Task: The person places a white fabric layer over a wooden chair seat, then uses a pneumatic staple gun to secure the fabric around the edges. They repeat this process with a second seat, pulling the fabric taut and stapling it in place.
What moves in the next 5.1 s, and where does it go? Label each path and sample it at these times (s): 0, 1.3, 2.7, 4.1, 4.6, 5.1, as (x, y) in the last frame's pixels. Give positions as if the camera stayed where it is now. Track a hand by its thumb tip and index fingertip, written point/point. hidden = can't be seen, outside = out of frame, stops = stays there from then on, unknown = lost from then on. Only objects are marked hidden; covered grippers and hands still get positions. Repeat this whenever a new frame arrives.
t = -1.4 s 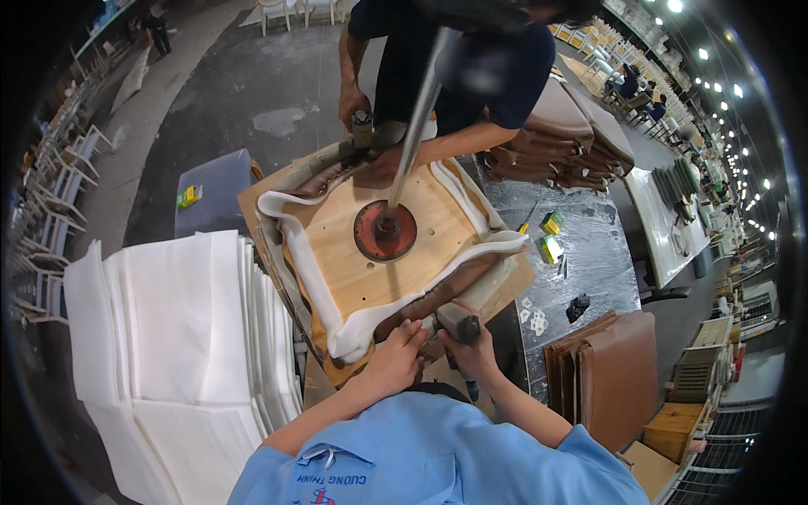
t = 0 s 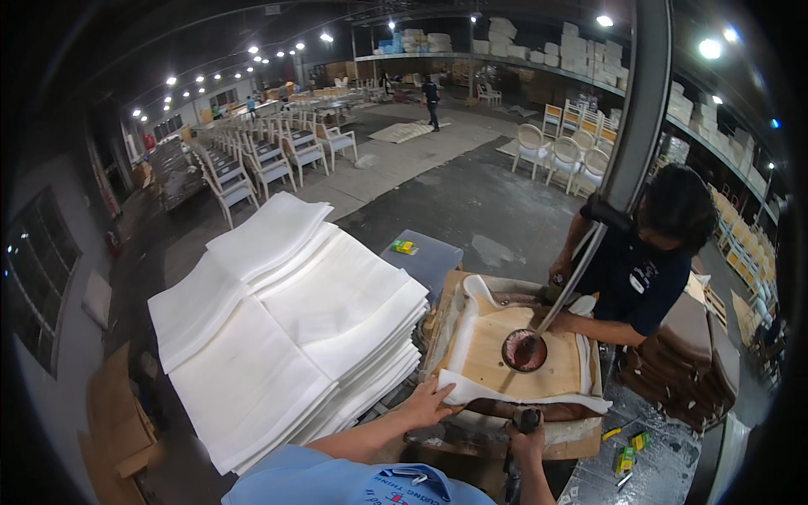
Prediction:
grey pneumatic staple gun: (526, 422) (537, 427) (526, 459) (526, 456) (537, 444) (546, 423)
wooden chair seat with brown leather cover and white padding: (524, 350) (517, 354) (512, 363) (518, 359) stops
left hand: (453, 410)/(456, 380) (444, 437)/(463, 402) (444, 398)/(441, 391) (501, 429)/(499, 424) (517, 425)/(512, 422) (522, 424)/(517, 424)
right hand: (507, 426)/(526, 410) (520, 428)/(533, 416) (509, 458)/(538, 444) (509, 455)/(537, 442) (525, 440)/(536, 437) (533, 421)/(536, 427)

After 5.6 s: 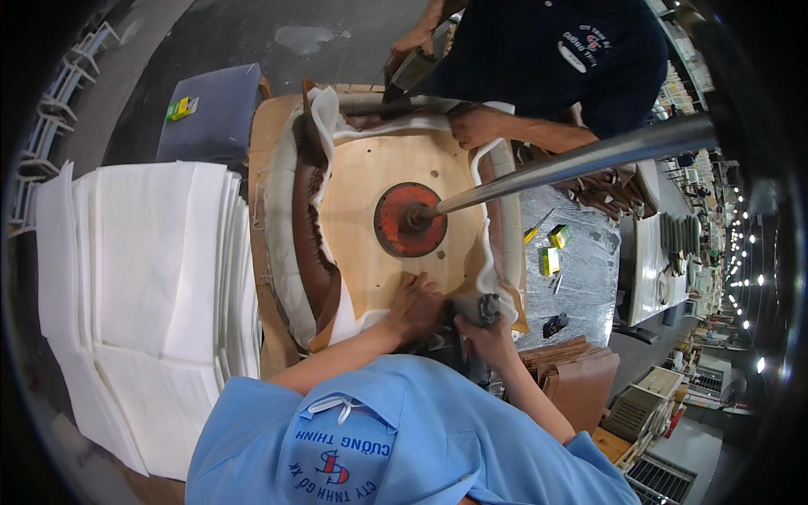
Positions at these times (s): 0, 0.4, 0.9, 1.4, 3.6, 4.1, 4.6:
grey pneumatic staple gun: (476, 312) (469, 339) (464, 337) (467, 341) (466, 320) (467, 312) (457, 318)
left hand: (442, 309)/(438, 304) (408, 324)/(396, 312) (376, 331)/(367, 318) (385, 318)/(373, 317) (436, 312)/(432, 306) (434, 314)/(430, 300) (429, 310)/(427, 301)
right hand: (457, 324)/(463, 309) (449, 348)/(468, 319) (443, 346)/(463, 317) (445, 351)/(463, 322) (449, 325)/(454, 318) (447, 318)/(455, 314) (437, 325)/(446, 315)

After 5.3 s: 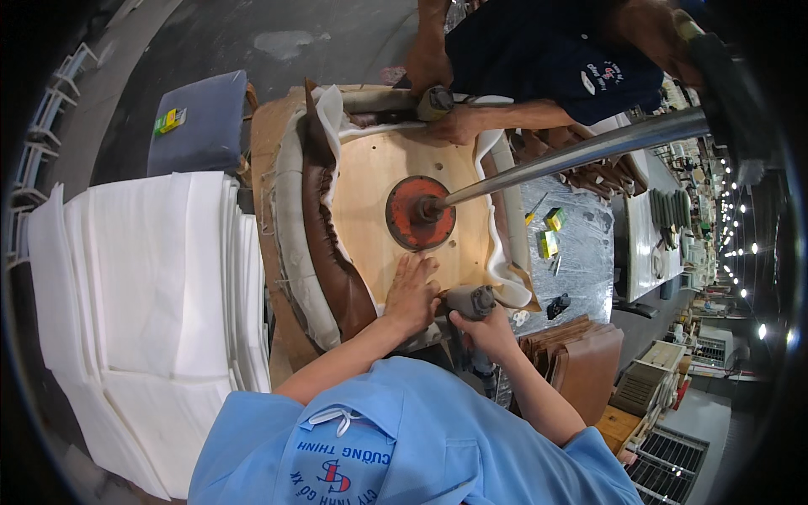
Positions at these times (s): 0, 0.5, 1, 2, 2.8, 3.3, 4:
grey pneumatic staple gun: (468, 303) (471, 297) (462, 303) (456, 302) (453, 301) (445, 307) (503, 365)
left hand: (437, 302)/(434, 293) (430, 302)/(424, 292) (431, 303)/(428, 291) (424, 302)/(423, 294) (420, 297)/(421, 291) (418, 294)/(418, 289) (414, 316)/(417, 300)
right hand: (451, 313)/(456, 306) (451, 305)/(457, 301) (444, 313)/(450, 306) (439, 316)/(446, 306) (436, 316)/(443, 307) (429, 322)/(437, 313) (481, 372)/(500, 344)

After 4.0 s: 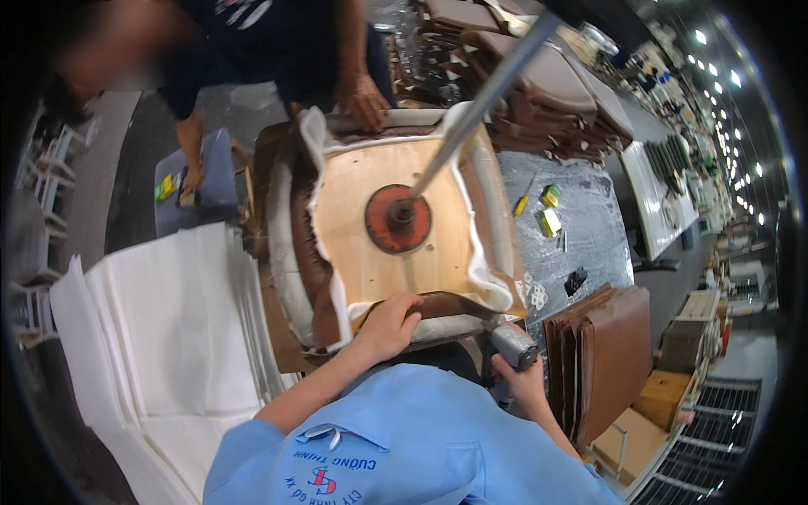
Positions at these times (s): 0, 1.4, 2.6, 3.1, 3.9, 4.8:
grey pneumatic staple gun: (511, 345) (532, 280) hidden hidden (540, 284) (540, 284)
brown leather sheet with tan backing: (615, 357) (615, 357) (615, 357) (615, 357) (615, 357) (623, 330)
left hand: (416, 315)/(417, 299) (420, 349)/(419, 308) (445, 329)/(440, 291) (441, 337)/(447, 319) (476, 332)/(479, 314) (500, 302)/(485, 276)
right hand: (493, 357)/(507, 327) (529, 267)/(525, 269) (501, 272)/(515, 251) (506, 261)/(510, 257) (511, 294)/(503, 294) (603, 315)/(609, 308)

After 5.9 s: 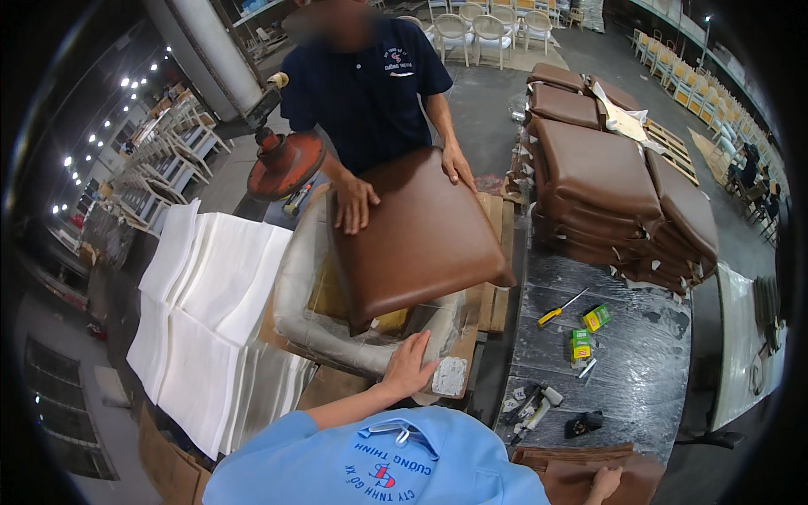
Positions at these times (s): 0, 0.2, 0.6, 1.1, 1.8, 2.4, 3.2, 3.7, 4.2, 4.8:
brown leather sheet with tan backing: (609, 486) (604, 484) outside outside outside (592, 503) (454, 499) (367, 423) (276, 431) (358, 292)
left hand: (436, 362)/(425, 328) (434, 363)/(424, 329) (419, 365)/(414, 332) (421, 353)/(420, 318) (415, 360)/(414, 325) (395, 379)/(388, 344) (431, 430)/(437, 379) (314, 407)/(364, 382) (164, 419)/(162, 384) (263, 270)/(269, 265)
right hand: (608, 467)/(619, 461) (606, 470)/(618, 463) (613, 486)/(620, 481) (610, 497)/(610, 499) (606, 468)/(607, 463) (621, 500)/(617, 502) outside outside (538, 497)/(591, 481) (417, 175)/(412, 173)

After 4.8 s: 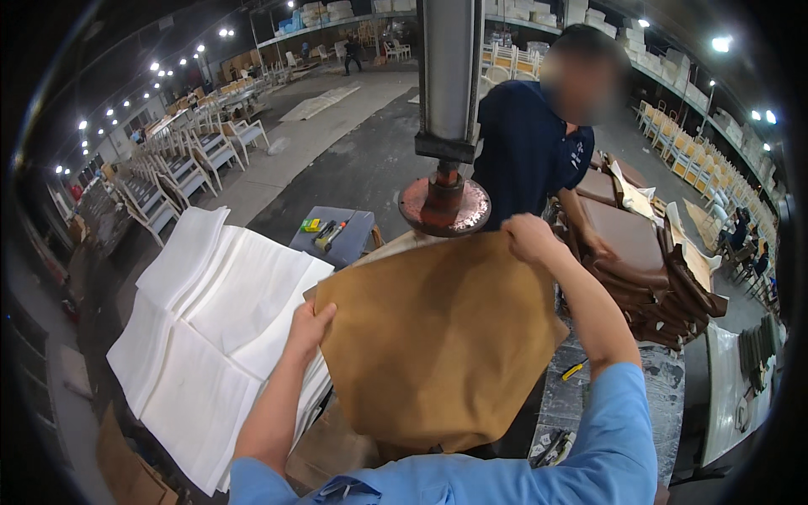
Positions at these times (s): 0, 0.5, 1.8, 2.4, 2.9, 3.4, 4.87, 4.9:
brown leather sheet with tan backing: (436, 338) (432, 336) (430, 329) (433, 331) (435, 324) (416, 319) stops
left hand: (337, 303)/(340, 298) (331, 366)/(319, 362) (325, 356)/(327, 354) (332, 368)/(336, 370) (345, 371)/(348, 376) (278, 374)/(259, 371) (233, 421)/(220, 407) (240, 423)/(226, 406)
right hand: (514, 236)/(507, 233) (521, 262)/(527, 249) (534, 364)/(533, 370) (547, 353)/(545, 360) (555, 341)/(559, 346) (393, 408)/(388, 384) (390, 398)/(391, 371) (390, 399)/(392, 372)

